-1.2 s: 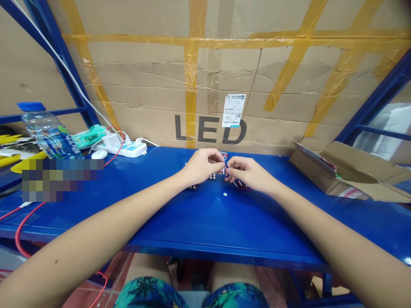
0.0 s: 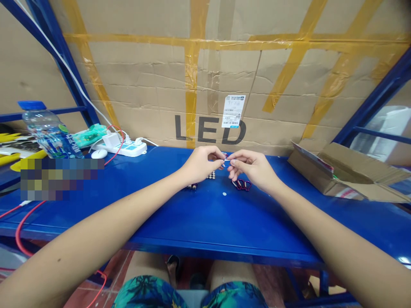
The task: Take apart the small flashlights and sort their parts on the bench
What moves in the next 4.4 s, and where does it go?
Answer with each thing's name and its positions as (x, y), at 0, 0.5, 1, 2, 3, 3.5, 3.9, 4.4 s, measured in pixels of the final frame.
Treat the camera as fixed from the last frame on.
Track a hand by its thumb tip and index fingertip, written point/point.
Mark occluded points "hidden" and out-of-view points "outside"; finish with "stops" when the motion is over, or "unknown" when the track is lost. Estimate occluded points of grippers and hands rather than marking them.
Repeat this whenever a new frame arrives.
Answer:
blue end cap with carabiner clip: (227, 163) (228, 167) (229, 165) (233, 167) (232, 168) (233, 168) (247, 170) (249, 172)
left hand: (222, 163)/(226, 161) (225, 164)/(228, 164) (196, 150)/(197, 145) (181, 165)/(183, 166) (184, 170)/(186, 172) (184, 169)/(185, 171) (184, 165)/(183, 165) (184, 164)/(183, 165)
right hand: (228, 162)/(228, 161) (225, 163)/(230, 164) (229, 164)/(230, 163) (237, 165)/(234, 166) (236, 166)/(234, 167) (238, 165)/(232, 164) (246, 170)/(244, 172) (254, 173)/(246, 172)

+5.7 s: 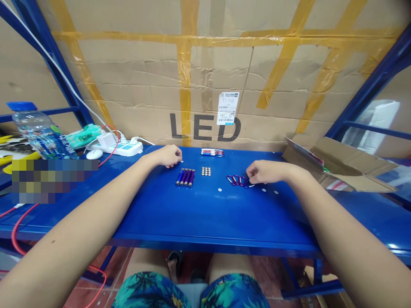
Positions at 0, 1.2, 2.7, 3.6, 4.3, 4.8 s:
blue flashlight body: (209, 154) (208, 154) (211, 151) (219, 158) (209, 160) (207, 160)
blue end cap with carabiner clip: (220, 155) (220, 155) (216, 152) (224, 159) (232, 155) (233, 156)
left hand: (178, 162)/(180, 163) (201, 153)/(207, 154) (209, 150)/(216, 149) (221, 160)/(220, 165) (208, 163)/(207, 167) (204, 162)/(203, 166)
right hand: (253, 182)/(256, 184) (250, 167)/(248, 169) (230, 155)/(226, 150) (222, 159)/(230, 166) (232, 155)/(236, 161) (233, 157)/(236, 162)

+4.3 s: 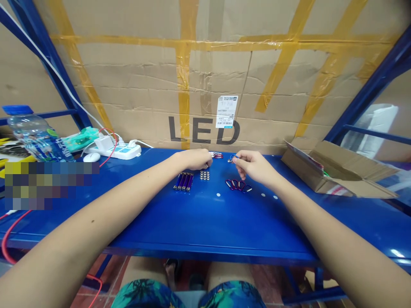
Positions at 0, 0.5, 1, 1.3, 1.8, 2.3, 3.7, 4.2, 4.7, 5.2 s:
blue flashlight body: (207, 164) (206, 164) (199, 158) hidden hidden hidden (162, 177) (166, 179) (171, 183) (171, 184)
blue end cap with carabiner clip: (231, 160) (231, 161) (230, 158) (218, 159) (216, 160) (215, 161) (227, 161) (226, 163) (225, 166) (224, 167)
left hand: (206, 166)/(206, 170) (203, 166)/(202, 170) (199, 160)/(204, 164) (197, 164)/(210, 167) (198, 166)/(208, 169) (197, 167)/(207, 171) (172, 174)/(173, 172) (173, 174)/(175, 173) (174, 178)/(180, 174) (174, 178)/(180, 175)
right hand: (231, 159)/(235, 165) (232, 161)/(234, 166) (229, 158)/(232, 163) (218, 161)/(219, 165) (216, 164)/(218, 168) (213, 165)/(214, 168) (227, 162)/(227, 168) (227, 164)/(228, 171) (227, 166)/(227, 173) (226, 167)/(227, 173)

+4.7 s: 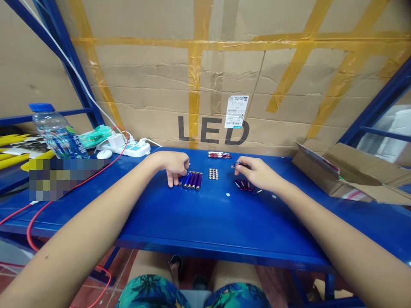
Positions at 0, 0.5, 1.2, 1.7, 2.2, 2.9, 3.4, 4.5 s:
blue end cap with carabiner clip: (235, 166) (234, 167) (228, 168) (227, 166) (229, 166) (246, 154) (243, 159) (243, 161)
left hand: (184, 176)/(189, 173) (184, 176)/(189, 174) (224, 171)/(224, 165) (224, 164)/(225, 165) (227, 167)/(228, 167) (194, 155)/(197, 155) (187, 167)/(187, 167) (185, 170)/(188, 171)
right hand: (237, 166)/(237, 173) (236, 167)/(237, 173) (229, 167)/(230, 176) (226, 172)/(216, 164) (229, 169)/(222, 171) (243, 158)/(239, 156) (243, 161)/(239, 162) (243, 163)/(238, 162)

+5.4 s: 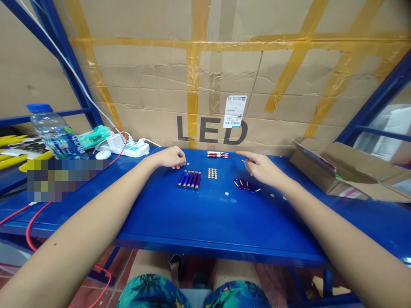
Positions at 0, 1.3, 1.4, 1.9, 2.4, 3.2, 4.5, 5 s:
blue end cap with carabiner clip: hidden (267, 174) (266, 177) (267, 179) (271, 195) (262, 194) stops
red flashlight body: (215, 156) (215, 156) (215, 156) (215, 156) (215, 156) (215, 156) (214, 156) (198, 156)
red end cap with carabiner clip: (225, 157) (225, 157) (225, 157) (225, 157) (225, 157) (225, 157) (224, 156) (203, 158)
left hand: (184, 164)/(184, 166) (184, 163)/(183, 165) (184, 164)/(183, 166) (184, 164)/(183, 166) (184, 164)/(183, 165) (184, 164)/(183, 165) (212, 157)/(212, 159) (197, 159)/(204, 154)

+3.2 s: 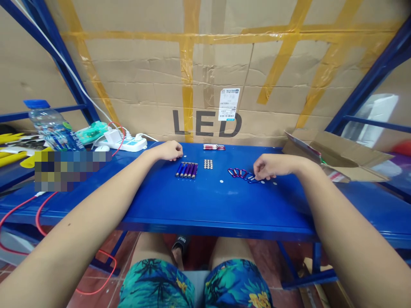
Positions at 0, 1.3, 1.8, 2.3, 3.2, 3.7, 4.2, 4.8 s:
red flashlight body: (211, 148) (210, 148) (195, 149) (216, 144) (220, 155) stops
red end cap with carabiner clip: (221, 149) (219, 148) (200, 151) (222, 149) (225, 155) (224, 155) (225, 151) (227, 150)
left hand: (181, 156)/(180, 158) (207, 149)/(208, 151) (193, 152)/(200, 147) (217, 145)/(218, 147) (222, 156)/(220, 162) (223, 157)/(218, 161) (226, 154)/(218, 156) (226, 149)/(224, 157)
right hand: (258, 180)/(260, 180) (246, 160)/(246, 163) (244, 158)/(243, 162) (227, 153)/(223, 146) (225, 155)/(227, 165) (230, 153)/(222, 157) (230, 151)/(222, 154) (231, 150)/(223, 152)

